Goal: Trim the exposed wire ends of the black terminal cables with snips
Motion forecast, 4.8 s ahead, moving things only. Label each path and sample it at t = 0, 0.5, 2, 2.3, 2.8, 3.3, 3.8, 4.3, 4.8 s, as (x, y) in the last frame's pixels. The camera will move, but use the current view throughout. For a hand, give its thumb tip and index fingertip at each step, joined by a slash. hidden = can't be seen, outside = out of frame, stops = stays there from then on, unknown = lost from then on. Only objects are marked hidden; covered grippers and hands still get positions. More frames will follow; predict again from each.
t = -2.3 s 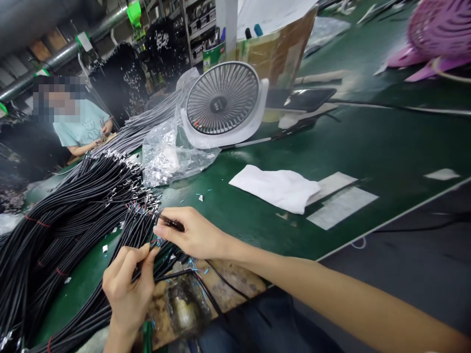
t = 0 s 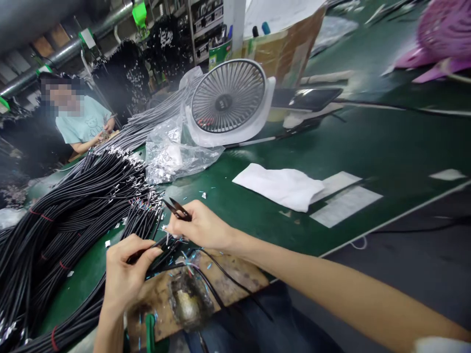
small black thread snips: (179, 211) (184, 208) (186, 214) (183, 228) (186, 222) (185, 223) (179, 236) (183, 235) (185, 230)
single black terminal cable: (135, 256) (131, 250) (142, 251) (143, 251) (141, 253) (149, 255) stops
left hand: (157, 247)/(160, 250) (153, 242)/(153, 243) (163, 241)/(162, 245) (161, 240)/(162, 245) (158, 239)/(158, 238) (163, 243)/(165, 240) stops
right hand: (168, 228)/(180, 236) (166, 204)/(176, 216) (168, 221)/(162, 218) (174, 225)/(164, 222) (168, 226)/(164, 214) (172, 226)/(164, 217) (167, 239)/(159, 213) (171, 238)/(157, 214) (172, 235)/(159, 217)

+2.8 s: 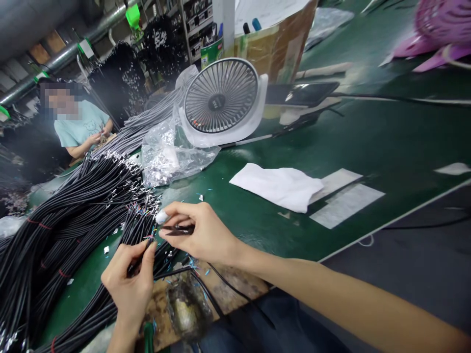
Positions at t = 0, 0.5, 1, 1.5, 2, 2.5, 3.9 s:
small black thread snips: (179, 229) (178, 231) (172, 244) (176, 243) (178, 238) (178, 234) (180, 204)
left hand: (152, 247)/(152, 246) (157, 251)/(159, 248) (150, 251)/(154, 245) (151, 250)/(155, 248) (154, 251)/(156, 248) (154, 253)/(155, 252) (98, 309)/(96, 288)
right hand: (160, 235)/(156, 222) (165, 234)/(156, 225) (161, 247)/(152, 221) (164, 247)/(150, 223) (165, 243)/(152, 225) (160, 242)/(150, 227) (174, 211)/(173, 208)

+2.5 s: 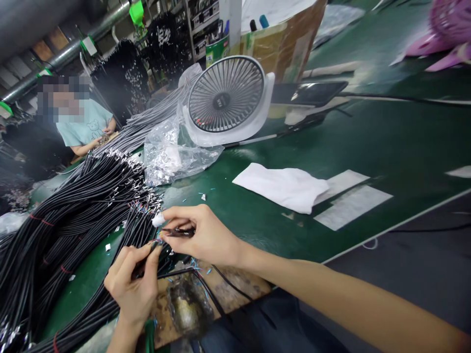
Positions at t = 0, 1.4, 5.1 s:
small black thread snips: (180, 232) (182, 203) (195, 208)
left hand: (156, 251)/(157, 250) (100, 305)/(98, 284) unknown
right hand: (163, 240)/(152, 226) (176, 210)/(175, 206) (193, 215)/(186, 202)

